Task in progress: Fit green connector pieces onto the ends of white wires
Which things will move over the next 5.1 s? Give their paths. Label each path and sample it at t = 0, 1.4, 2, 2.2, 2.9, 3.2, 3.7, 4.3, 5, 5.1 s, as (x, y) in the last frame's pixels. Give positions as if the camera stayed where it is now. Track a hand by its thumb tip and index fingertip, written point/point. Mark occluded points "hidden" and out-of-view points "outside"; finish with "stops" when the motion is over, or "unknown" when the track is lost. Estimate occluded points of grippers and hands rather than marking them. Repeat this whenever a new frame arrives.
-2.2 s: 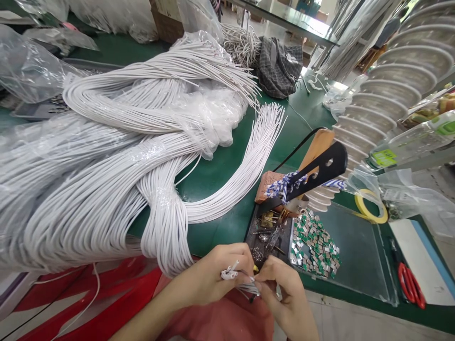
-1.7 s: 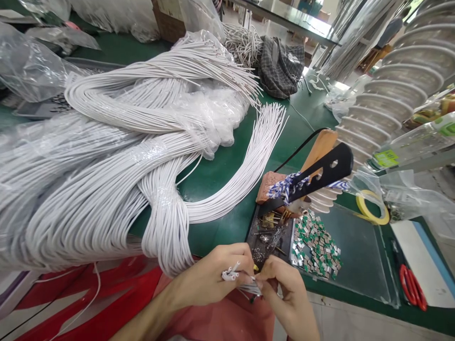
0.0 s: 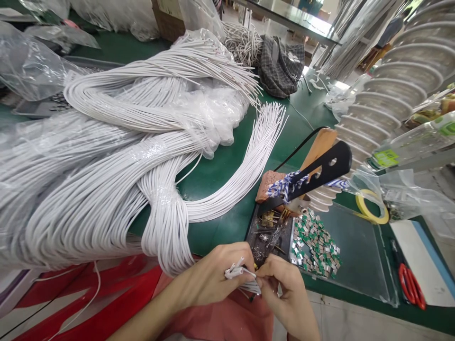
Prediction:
small green connector piece: (257, 277) (258, 276) (259, 277) (259, 277) (259, 276) (259, 277) (259, 274) (259, 269) (258, 265) (258, 263)
left hand: (254, 275)/(251, 280) (257, 276)/(253, 283) (256, 275)/(252, 284) (256, 276)/(253, 284) (256, 273)/(252, 283) (256, 275)/(252, 284) (255, 273)/(251, 283) (252, 268)/(253, 277) (251, 263)/(250, 276) (251, 261)/(250, 274)
right hand: (260, 279)/(257, 289) (261, 276)/(257, 284) (264, 277)/(258, 283) (265, 276)/(259, 283) (264, 275)/(260, 282) (264, 276)/(260, 282) (267, 270)/(261, 276) (265, 270)/(260, 268) (262, 270)/(259, 267) (261, 270)/(260, 266)

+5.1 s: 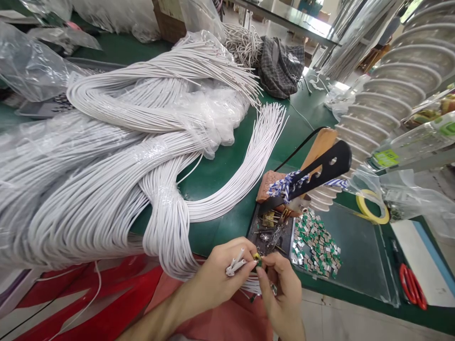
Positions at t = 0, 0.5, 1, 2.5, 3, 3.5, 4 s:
bunch of white wires: (235, 265) (234, 264) (234, 264) (233, 258) stops
right hand: (262, 270)/(260, 266) (262, 270)/(262, 269) (262, 269)/(262, 270) (264, 272)/(257, 277) (270, 272)/(263, 271) (263, 272)/(261, 271) (269, 275)/(266, 269)

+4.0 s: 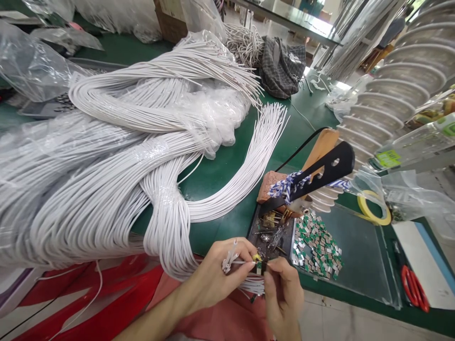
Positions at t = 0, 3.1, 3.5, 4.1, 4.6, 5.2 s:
bunch of white wires: (230, 260) hidden hidden (231, 248) (237, 261) (241, 258)
small green connector piece: (259, 268) hidden hidden (257, 266) (260, 269) (265, 260)

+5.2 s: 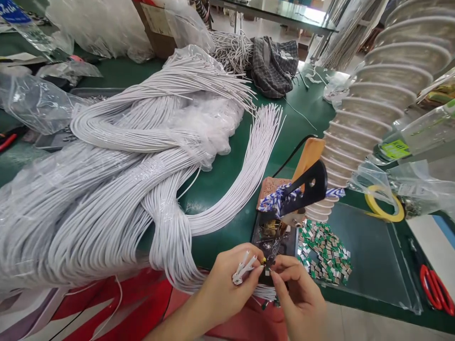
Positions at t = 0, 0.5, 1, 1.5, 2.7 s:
left hand: (258, 265)/(259, 279) (257, 267)/(258, 281) (258, 268)/(259, 282) (259, 270)/(259, 285) (259, 272)/(257, 289)
right hand: (276, 275)/(278, 287) (275, 274)/(276, 287) (268, 274)/(268, 274) (271, 273)/(269, 281) (275, 276)/(276, 281)

